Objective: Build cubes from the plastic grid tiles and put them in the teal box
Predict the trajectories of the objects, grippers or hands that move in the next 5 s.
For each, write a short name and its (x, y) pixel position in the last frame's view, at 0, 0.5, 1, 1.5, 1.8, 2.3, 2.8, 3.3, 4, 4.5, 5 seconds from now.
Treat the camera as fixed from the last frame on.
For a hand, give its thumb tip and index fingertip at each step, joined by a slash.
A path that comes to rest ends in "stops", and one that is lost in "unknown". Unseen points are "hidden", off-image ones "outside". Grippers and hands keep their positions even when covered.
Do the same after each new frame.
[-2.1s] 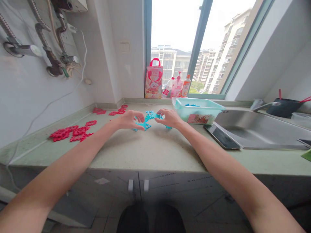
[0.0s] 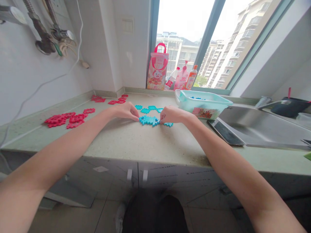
teal grid tile: (168, 124) (168, 124) (164, 114) (145, 117) hidden hidden hidden hidden hidden hidden hidden
teal grid tile: (138, 107) (138, 107) (138, 107) (133, 109) (142, 106) (148, 115) hidden hidden hidden hidden hidden
teal grid tile: (160, 110) (160, 110) (160, 110) (160, 110) (160, 110) (160, 110) (160, 110) (163, 110) (146, 116) hidden hidden
left hand: (138, 121)/(138, 119) (137, 120)/(137, 119) (133, 111)/(136, 106) (135, 110)/(132, 106) (142, 107)/(139, 99) (140, 99)/(141, 101) (140, 113)/(140, 111) (144, 116)/(146, 106) (136, 104)/(135, 102) (138, 108)/(132, 100) (138, 110)/(133, 103)
right hand: (161, 122)/(161, 123) (163, 122)/(162, 121) (165, 118)/(164, 113) (151, 119)/(149, 115) (151, 113)/(148, 105) (150, 112)/(148, 111) (161, 113)/(158, 110) (159, 112)/(162, 109) (149, 111)/(149, 112) (150, 112)/(154, 102) (149, 112)/(152, 107)

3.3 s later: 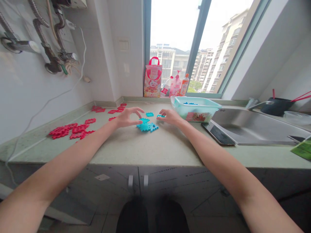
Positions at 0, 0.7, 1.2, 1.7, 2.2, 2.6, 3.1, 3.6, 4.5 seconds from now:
teal grid tile: (161, 116) (145, 123) hidden hidden hidden hidden hidden hidden hidden
teal grid tile: (150, 115) (150, 115) (150, 115) (150, 115) (153, 116) (149, 113) (143, 122) hidden hidden
left hand: (143, 123)/(144, 114) (135, 112)/(134, 110) (137, 116)/(131, 108) (137, 118)/(132, 111) stops
right hand: (157, 118)/(159, 115) (147, 118)/(147, 119) (148, 119)/(152, 109) (148, 119)/(150, 114) (152, 118)/(154, 117) (147, 117)/(148, 111) (142, 128)/(141, 121) (138, 135)/(133, 121) (143, 130)/(140, 123)

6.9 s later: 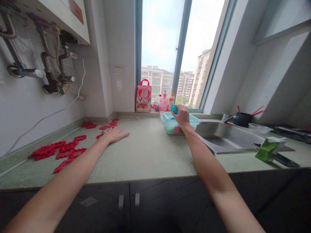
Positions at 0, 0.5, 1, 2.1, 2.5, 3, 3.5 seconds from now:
right hand: (173, 111)/(174, 106) (172, 115)/(174, 110) stops

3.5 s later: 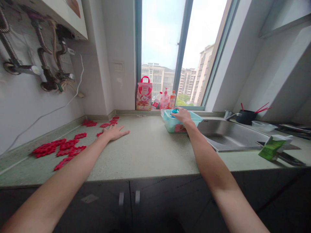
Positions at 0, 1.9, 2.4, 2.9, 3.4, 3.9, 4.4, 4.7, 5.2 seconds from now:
left hand: (129, 132)/(124, 126) (129, 132)/(123, 127) (127, 132)/(122, 129) (127, 131)/(121, 127) (127, 131)/(121, 128) (127, 131)/(121, 128) (126, 131)/(121, 128) (127, 130)/(121, 126) (104, 120)/(102, 121)

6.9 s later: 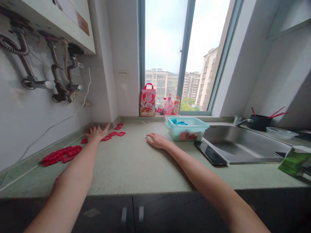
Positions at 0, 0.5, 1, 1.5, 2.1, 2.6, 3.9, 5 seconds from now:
red grid tile: (92, 132) (92, 132) hidden hidden hidden (89, 134) (145, 128) (150, 130)
left hand: (108, 125)/(99, 126) (108, 125)/(100, 130) (108, 125)/(100, 129) (108, 125)/(99, 130) (108, 126)/(99, 130) (102, 129)/(96, 131) (143, 131)/(146, 120) (148, 131)/(145, 133)
right hand: (147, 140)/(146, 136) (147, 140)/(146, 136) (147, 141)/(146, 136) (147, 141)/(146, 136) (147, 140)/(146, 137) (147, 140)/(146, 137) (149, 132)/(149, 128) (151, 130)/(153, 129)

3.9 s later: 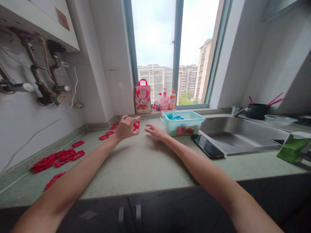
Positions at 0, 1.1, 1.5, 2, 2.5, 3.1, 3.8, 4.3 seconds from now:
red grid tile: (136, 126) (144, 128) (143, 130) (144, 131) (144, 132) (142, 128) (185, 108) hidden
left hand: (138, 130)/(140, 118) (142, 129)/(140, 131) (142, 131)/(139, 133) (142, 133)/(141, 134) (142, 134)/(141, 134) (140, 129)/(139, 131) (136, 124)/(141, 129) (138, 126)/(141, 129)
right hand: (145, 130)/(144, 126) (146, 127)/(149, 126) (147, 129)/(148, 129) (146, 130)/(148, 132) (146, 131)/(149, 133) (145, 127)/(146, 128) (187, 107)/(189, 107) (181, 110)/(183, 108)

